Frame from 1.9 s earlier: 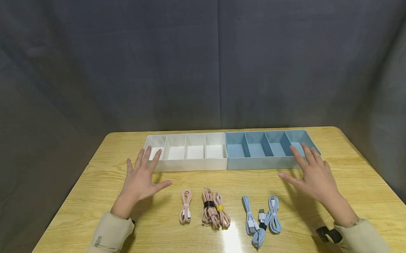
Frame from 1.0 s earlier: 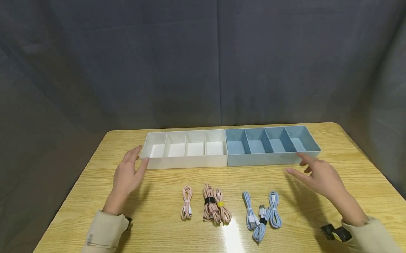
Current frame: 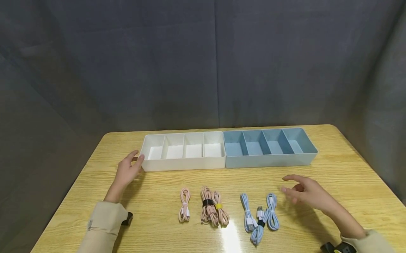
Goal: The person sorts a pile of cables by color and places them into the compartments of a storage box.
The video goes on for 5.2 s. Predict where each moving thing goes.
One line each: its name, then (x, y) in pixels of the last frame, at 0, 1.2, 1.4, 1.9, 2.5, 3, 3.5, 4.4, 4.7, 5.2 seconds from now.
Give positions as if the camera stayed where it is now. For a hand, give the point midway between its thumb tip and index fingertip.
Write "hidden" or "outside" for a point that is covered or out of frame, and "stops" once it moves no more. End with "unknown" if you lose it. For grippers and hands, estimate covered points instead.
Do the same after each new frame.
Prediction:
light blue coiled cable with white tie: (271, 212) (271, 212) (271, 211) (275, 212) (276, 212) (276, 212) (274, 202) (267, 183) (264, 175) (261, 160)
right hand: (278, 180) (264, 201) (264, 201) (267, 202) (269, 197) (272, 194) (271, 185) (267, 169) (263, 163) (262, 148)

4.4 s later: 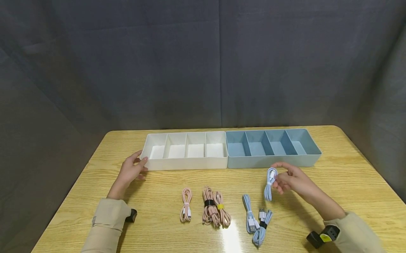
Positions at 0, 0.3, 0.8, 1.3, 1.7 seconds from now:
light blue coiled cable with white tie: (270, 184) (266, 176) (264, 161) (259, 153) (256, 146)
right hand: (269, 170) (266, 163) (265, 149) (260, 142) (257, 137)

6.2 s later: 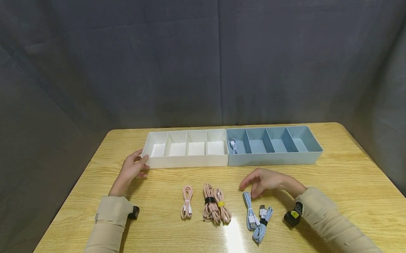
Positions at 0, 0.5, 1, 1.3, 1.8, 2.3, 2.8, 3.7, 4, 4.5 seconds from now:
light blue coiled cable with white tie: (250, 211) (250, 211) (251, 211) (250, 208) (249, 205) (249, 198) (249, 187) (251, 168) (254, 160) (257, 151)
right hand: (245, 189) (244, 191) (246, 193) (246, 191) (247, 186) (250, 181) (252, 172) (259, 158) (262, 154) (267, 148)

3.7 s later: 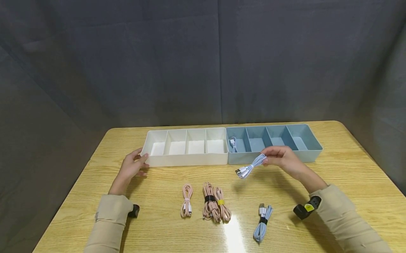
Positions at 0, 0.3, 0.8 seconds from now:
light blue coiled cable with white tie: (251, 167) (253, 159) (257, 150)
right hand: (259, 157) (262, 153) (267, 146)

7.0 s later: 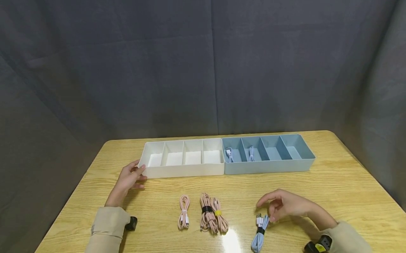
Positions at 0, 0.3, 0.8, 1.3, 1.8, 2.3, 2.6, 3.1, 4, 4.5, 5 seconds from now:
light blue coiled cable with black strap: (260, 233) (260, 233) (260, 233) (262, 232) (261, 228) (258, 217) (257, 208) (260, 193) (268, 167) (271, 158) (274, 150)
right hand: (261, 208) (260, 213) (260, 216) (260, 214) (261, 211) (262, 204) (263, 197) (265, 185) (274, 169) (278, 162) (280, 156)

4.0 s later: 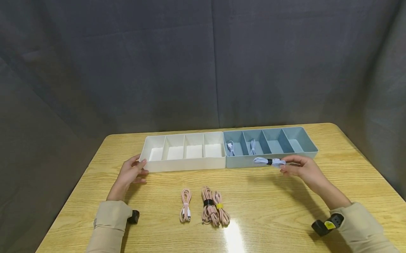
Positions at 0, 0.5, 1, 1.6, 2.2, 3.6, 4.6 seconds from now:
light blue coiled cable with black strap: (270, 162) (273, 152) (276, 144) (280, 137) (272, 148) stops
right hand: (276, 163) (280, 156) (282, 149) (285, 143) (284, 143) (274, 150) (260, 157)

